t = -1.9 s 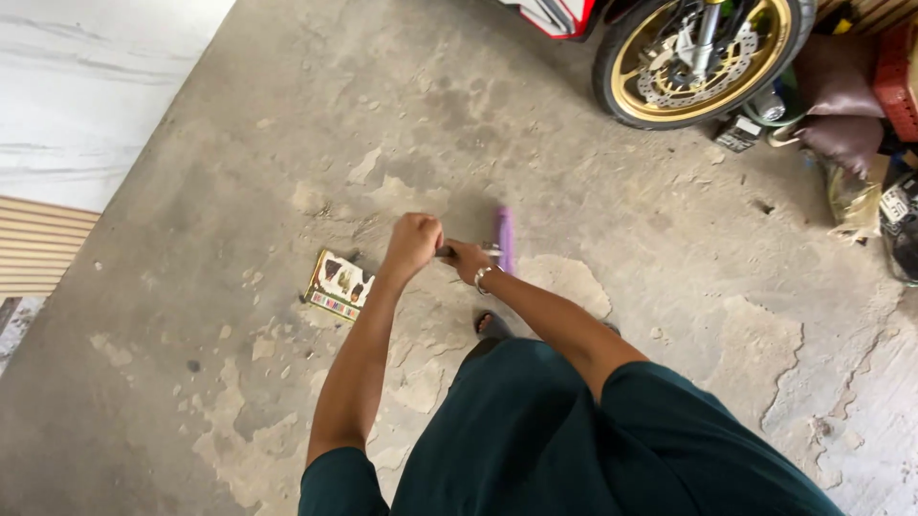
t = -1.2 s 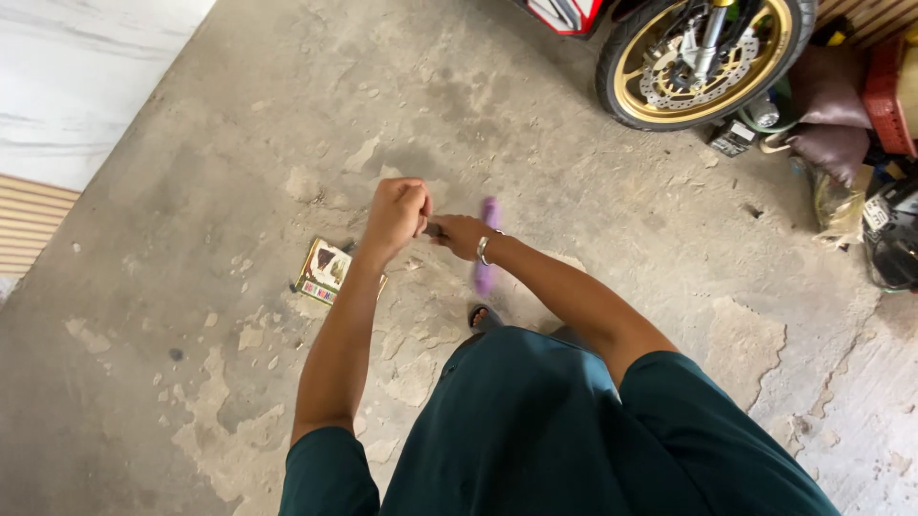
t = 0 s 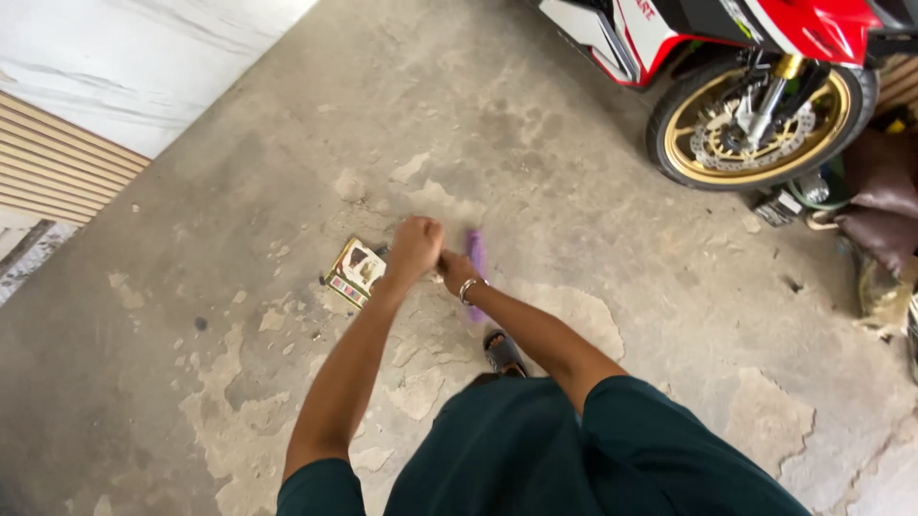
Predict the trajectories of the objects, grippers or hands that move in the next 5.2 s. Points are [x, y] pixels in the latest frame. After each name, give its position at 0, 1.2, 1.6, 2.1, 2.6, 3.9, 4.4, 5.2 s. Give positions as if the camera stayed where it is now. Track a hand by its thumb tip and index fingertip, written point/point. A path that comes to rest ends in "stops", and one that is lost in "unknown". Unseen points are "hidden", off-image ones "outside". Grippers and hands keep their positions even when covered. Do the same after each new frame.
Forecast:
broom with purple head: [475, 267] outside outside outside outside outside outside [814, 294]
left hand: [438, 226]/[438, 240] [763, 408]/[752, 427] [840, 504]/outside [916, 473]/[899, 479] [913, 298]/[904, 313] outside outside [794, 267]/[793, 289]
right hand: [435, 262]/[434, 257] [704, 415]/[712, 412] [749, 511]/[759, 508] [802, 468]/[810, 466] [804, 332]/[812, 326] [908, 331]/[901, 329] [865, 354]/[861, 350] [696, 298]/[696, 292]

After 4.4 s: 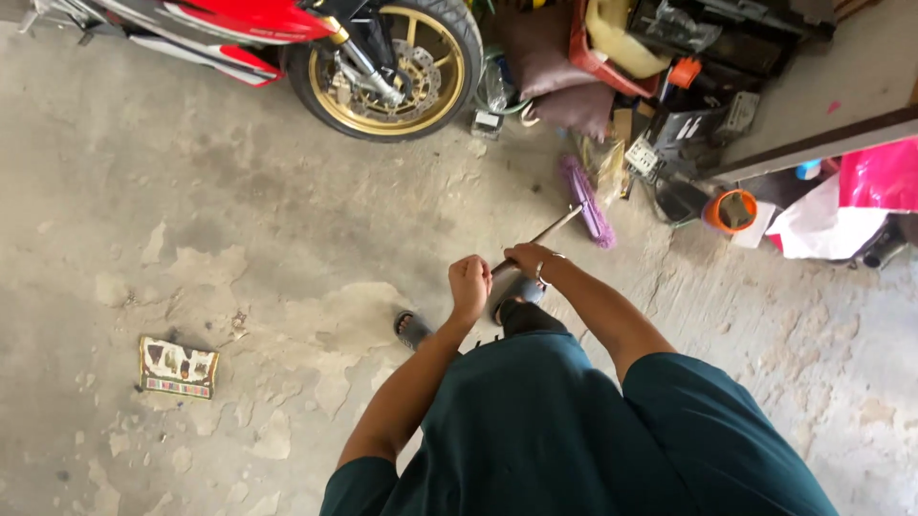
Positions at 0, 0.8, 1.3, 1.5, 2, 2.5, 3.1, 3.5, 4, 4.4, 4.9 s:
broom with purple head: [582, 206] [354, 288] [418, 239] [462, 206] [449, 203] [281, 252] [128, 246] [191, 222] [325, 178] [303, 186] [104, 231]
left hand: [479, 259]/[488, 276] [246, 316]/[253, 336] [275, 293]/[288, 306] [355, 286]/[366, 301] [341, 260]/[353, 279] [148, 276]/[160, 292] [79, 263]/[95, 270] [53, 256]/[70, 272] [216, 218]/[229, 230] [177, 221]/[191, 236] outside/[2, 298]
right hand: [515, 267]/[513, 264] [309, 316]/[310, 310] [354, 288]/[356, 280] [411, 274]/[409, 268] [406, 258]/[407, 254] [240, 285]/[243, 281] [185, 291]/[183, 285] [185, 265]/[186, 257] [307, 232]/[305, 225] [283, 237]/[281, 231] [115, 283]/[116, 282]

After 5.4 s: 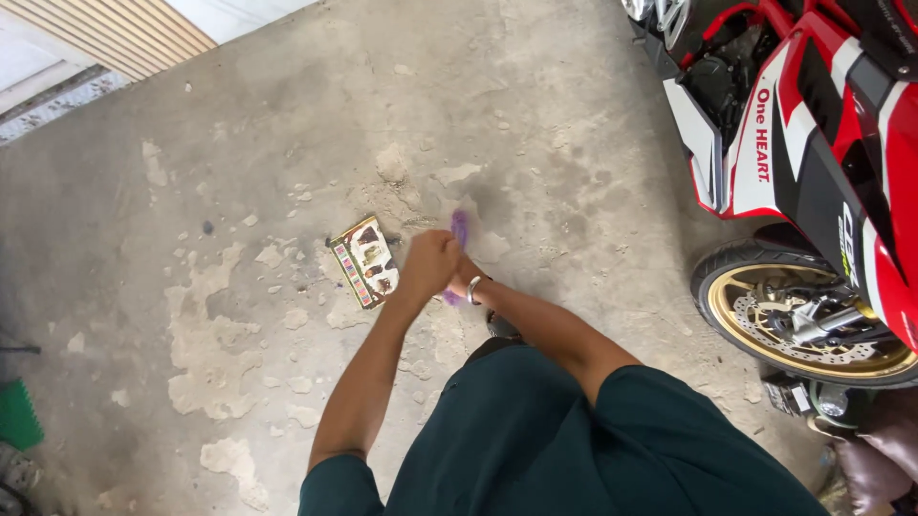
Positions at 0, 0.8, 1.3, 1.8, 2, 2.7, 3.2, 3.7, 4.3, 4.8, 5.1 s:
broom with purple head: [459, 244] [669, 181] [717, 178] [648, 167] [571, 161] [381, 192] [412, 138] [637, 30] [619, 54] [439, 93] [340, 147]
left hand: [451, 241]/[449, 254] [525, 175]/[537, 194] [632, 178]/[643, 176] [564, 149]/[570, 165] [471, 148]/[480, 164] [320, 191]/[328, 205] [402, 103]/[415, 119] [520, 61]/[531, 88] [543, 78]/[551, 93] [348, 135]/[362, 148] [283, 155]/[295, 168]
right hand: [433, 273]/[433, 270] [561, 213]/[563, 205] [637, 212]/[638, 206] [573, 197]/[569, 194] [501, 195]/[500, 190] [368, 239]/[364, 237] [424, 185]/[428, 186] [559, 108]/[555, 102] [564, 117]/[557, 118] [400, 168]/[394, 165] [331, 204]/[328, 201]

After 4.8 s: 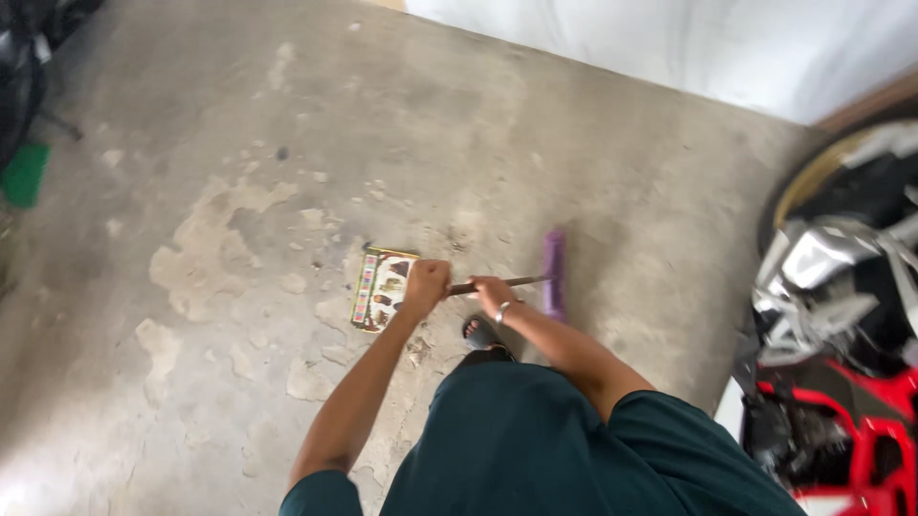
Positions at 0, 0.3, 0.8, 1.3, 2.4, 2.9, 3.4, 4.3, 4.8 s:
broom with purple head: [551, 278] [433, 264] [430, 237] [508, 126] outside outside outside outside [280, 135]
left hand: [447, 266]/[449, 287] [379, 259]/[381, 272] [399, 222]/[406, 240] [421, 136]/[433, 150] outside outside outside [237, 22]/[253, 15] [221, 99]/[240, 98]
right hand: [472, 292]/[468, 285] [390, 290]/[390, 283] [420, 264]/[419, 259] [466, 182]/[462, 174] [363, 15]/[359, 11] outside outside [311, 59]/[308, 59] [330, 167]/[333, 174]

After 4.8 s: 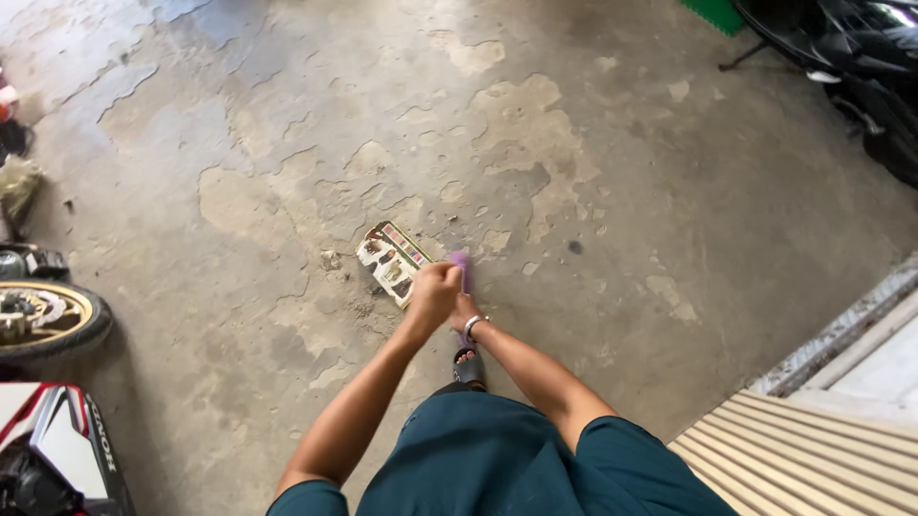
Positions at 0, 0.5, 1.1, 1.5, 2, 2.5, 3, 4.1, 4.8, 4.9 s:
broom with purple head: [460, 287] [528, 289] [705, 408] [653, 384] [460, 296] [395, 268] [566, 240] [716, 243] [464, 150] [424, 155]
left hand: [453, 270]/[453, 285] [543, 298]/[547, 314] [588, 353]/[595, 369] [573, 343]/[576, 361] [414, 263]/[416, 281] [433, 243]/[433, 250] [538, 187]/[542, 207] [643, 211]/[648, 225] [412, 125]/[418, 142] [399, 119]/[402, 137]
right hand: [446, 305]/[442, 302] [509, 322]/[507, 305] [613, 383]/[608, 379] [582, 372]/[582, 363] [422, 298]/[419, 286] [424, 281]/[427, 256] [526, 240]/[526, 231] [642, 255]/[643, 246] [433, 187]/[429, 178] [415, 187]/[411, 185]

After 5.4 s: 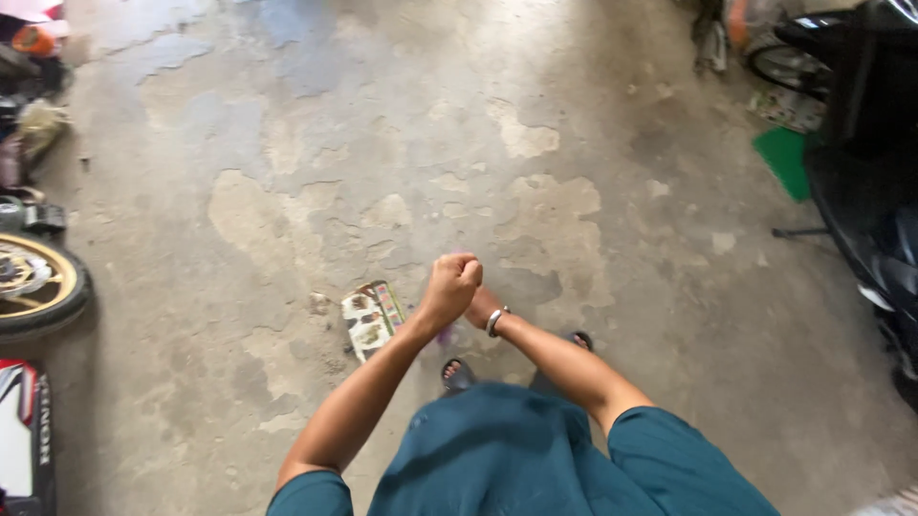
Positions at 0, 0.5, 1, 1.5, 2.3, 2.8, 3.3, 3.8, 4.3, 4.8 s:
broom with purple head: [449, 327] [686, 267] [753, 290] [645, 242] [376, 263] [389, 193] [573, 118] [640, 117] [560, 101] [381, 152]
left hand: [473, 264]/[473, 277] [607, 242]/[615, 258] [695, 270]/[703, 285] [597, 217]/[600, 232] [344, 209]/[352, 223] [416, 141]/[422, 156] [510, 79]/[521, 90] [564, 104]/[574, 112] [497, 89]/[507, 100] [314, 155]/[332, 167]
right hand: [454, 296]/[454, 296] [610, 277]/[610, 269] [689, 301]/[679, 298] [596, 256]/[588, 248] [374, 273]/[368, 273] [413, 217]/[407, 214] [529, 143]/[521, 141] [586, 150]/[582, 150] [523, 141]/[514, 138] [375, 198]/[357, 202]

